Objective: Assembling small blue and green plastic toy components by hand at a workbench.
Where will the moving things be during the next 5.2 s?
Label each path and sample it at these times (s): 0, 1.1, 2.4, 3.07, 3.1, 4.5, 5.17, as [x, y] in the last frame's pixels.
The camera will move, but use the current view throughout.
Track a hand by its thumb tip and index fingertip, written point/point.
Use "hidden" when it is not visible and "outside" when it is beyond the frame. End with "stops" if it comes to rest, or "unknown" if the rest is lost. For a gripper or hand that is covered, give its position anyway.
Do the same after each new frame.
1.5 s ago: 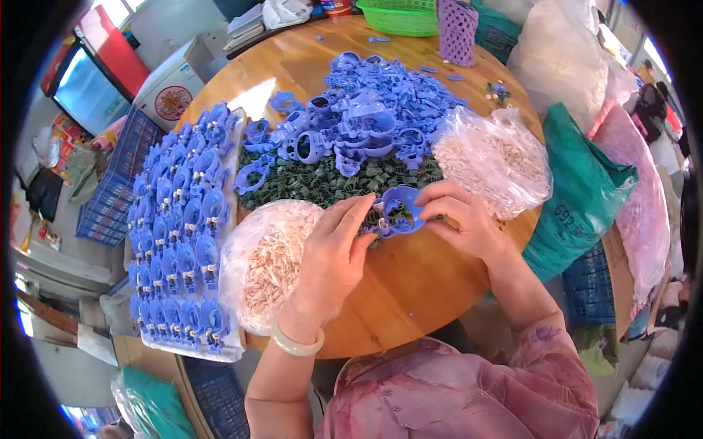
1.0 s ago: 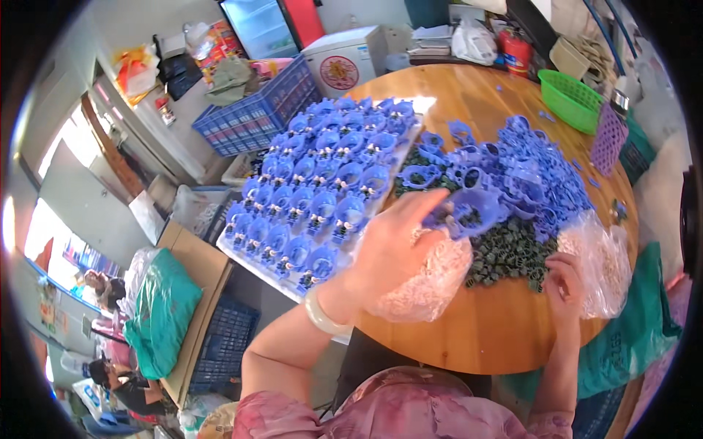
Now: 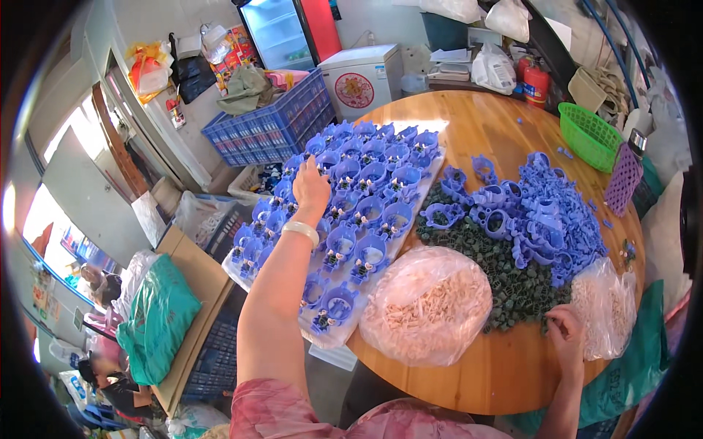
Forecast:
blue ring-shaped toy shell: hidden hidden [523, 226] [530, 251] [534, 255] [537, 306] [536, 313]
left hand: [324, 177]/[312, 158] [317, 179]/[304, 163] [508, 240]/[522, 216] [508, 265]/[531, 231] [513, 270]/[537, 235] [522, 318]/[534, 308] [523, 338]/[540, 307]
right hand: [551, 324]/[550, 318] [548, 326]/[546, 320] [549, 323]/[548, 316] [551, 318]/[551, 309] [551, 317]/[553, 308] [550, 340]/[554, 337] [546, 345]/[551, 340]

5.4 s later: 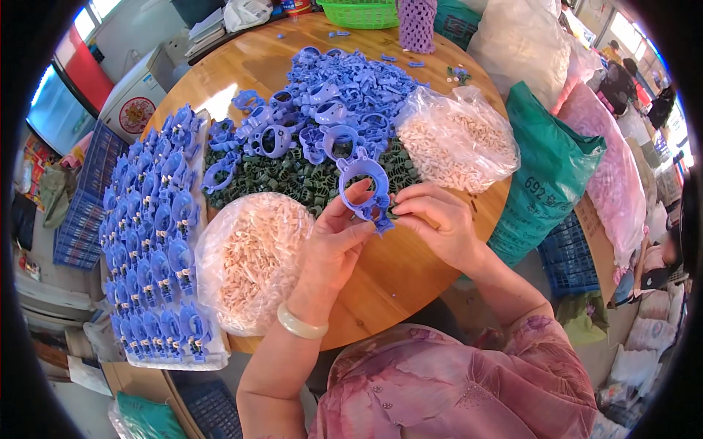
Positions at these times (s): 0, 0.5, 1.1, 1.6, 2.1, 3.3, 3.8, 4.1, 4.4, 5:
blue ring-shaped toy shell: [366, 192] [365, 195] [360, 192] [371, 193] [366, 194] [378, 177] [372, 186] [367, 197] [373, 188] [379, 180]
small dark green plastic part: [392, 209] [382, 215] [378, 217] [378, 217] [379, 210] hidden hidden [373, 217] [382, 206] hidden
tiny beige plastic piece: hidden hidden hidden hidden hidden [256, 254] [246, 234] [410, 86] hidden hidden
left hand: [371, 227]/[366, 183] [377, 232]/[366, 183] [370, 226]/[368, 185] [363, 214]/[377, 184] [362, 203]/[371, 186] [365, 196]/[369, 175] [362, 202]/[373, 182] [357, 208]/[367, 191] [365, 197]/[376, 182] [374, 197]/[380, 178]
right hand: [401, 218]/[401, 210] [390, 224]/[394, 217] [394, 227]/[390, 215] [395, 197]/[391, 174] [367, 186]/[359, 167] [258, 258]/[254, 257] [261, 237]/[257, 231] [417, 80]/[413, 77] [428, 64]/[428, 50] [273, 259]/[264, 258]

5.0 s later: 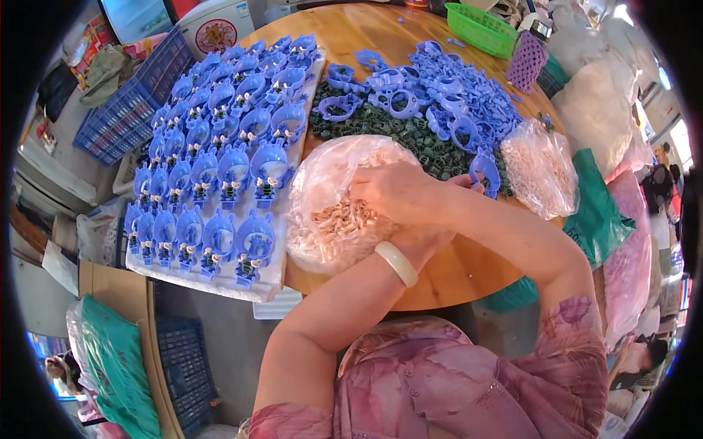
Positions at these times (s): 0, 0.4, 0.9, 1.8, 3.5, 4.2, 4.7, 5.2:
tiny beige plastic peg: hidden hidden [362, 202] [358, 209] [490, 192] [488, 201] [484, 200] [480, 194]
left hand: [478, 187]/[483, 174] [477, 185]/[481, 173] [472, 185]/[478, 173] [482, 189]/[485, 177] [480, 204]/[475, 159] [485, 213]/[480, 156] [487, 211]/[483, 165] [483, 199]/[484, 165]
right hand: [372, 205]/[360, 201] [372, 218]/[356, 206] [375, 205]/[373, 197] [366, 210]/[358, 202] [499, 200]/[503, 191] [494, 205]/[500, 201] [515, 192]/[516, 185] [547, 177]/[543, 170]

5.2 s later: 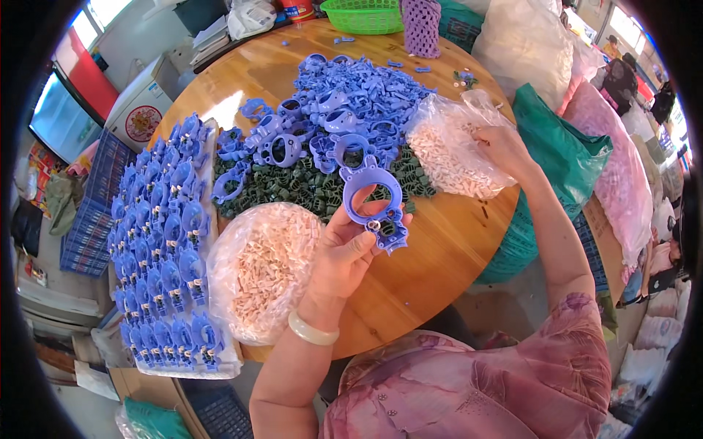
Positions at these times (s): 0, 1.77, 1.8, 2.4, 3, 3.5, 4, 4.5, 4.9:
blue ring-shaped toy shell: [375, 205] [369, 208] [370, 208] [371, 207] [372, 207] [383, 209] [393, 199] [397, 189] [392, 212]
tiny beige plastic peg: [373, 226] [382, 227] [383, 227] [381, 228] [381, 229] [378, 230] [380, 209] hidden hidden
tiny beige plastic peg: hidden [384, 208] [385, 208] [387, 213] [388, 213] [397, 224] [402, 214] hidden hidden
left hand: [374, 235]/[373, 187] [387, 239]/[362, 191] [387, 240]/[364, 191] [388, 241]/[367, 192] [386, 242]/[365, 191] [380, 238]/[380, 195] [373, 231]/[361, 197] [390, 239]/[410, 205] [367, 217]/[372, 188]
right hand: [481, 145]/[474, 138] [394, 214]/[401, 208] [394, 215]/[400, 210] [401, 216]/[402, 211] [403, 217]/[403, 214] [408, 197]/[403, 183] [413, 181]/[398, 184] [412, 179]/[404, 187] [400, 202]/[404, 195]

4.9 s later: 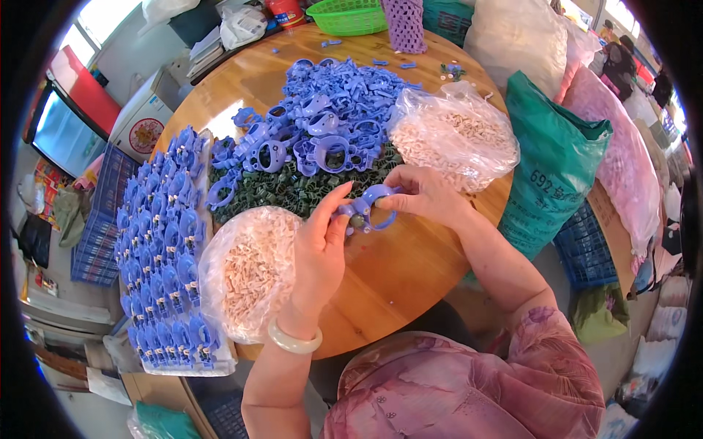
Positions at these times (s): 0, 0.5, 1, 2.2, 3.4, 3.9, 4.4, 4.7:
blue ring-shaped toy shell: [371, 210] [369, 214] [363, 214] [358, 210] [354, 221] [353, 223] [355, 223] [356, 217]
small dark green plastic part: [357, 222] [356, 224] [346, 222] stops
small blue toy arm: hidden hidden hidden [376, 183] [348, 203] [345, 209] stops
left hand: [344, 217]/[347, 187] [346, 221]/[350, 195] [337, 217]/[341, 194] [327, 214]/[332, 192] [327, 215]/[333, 197] stops
right hand: [379, 199]/[386, 193] [379, 208]/[387, 201] [398, 155]/[398, 160] [378, 193]/[369, 180] [358, 210]/[354, 198] [362, 214]/[354, 203] [357, 214]/[354, 202] [386, 117]/[382, 112]

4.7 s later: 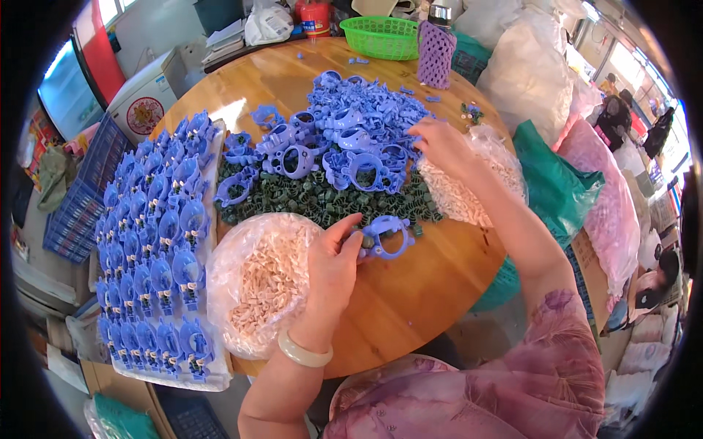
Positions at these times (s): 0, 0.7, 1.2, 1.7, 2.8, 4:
small blue toy arm: hidden [426, 156] [413, 234] [392, 243] [378, 250] [390, 255]
left hand: [357, 234]/[360, 217] [356, 233]/[359, 216] [356, 233]/[361, 217] [353, 230]/[359, 215] [355, 229]/[360, 215] [372, 238]/[381, 209]
right hand: [414, 146]/[411, 140] [418, 162]/[417, 162] [415, 242]/[414, 229] [401, 254]/[396, 241] [400, 259]/[389, 249] [424, 224]/[414, 220]

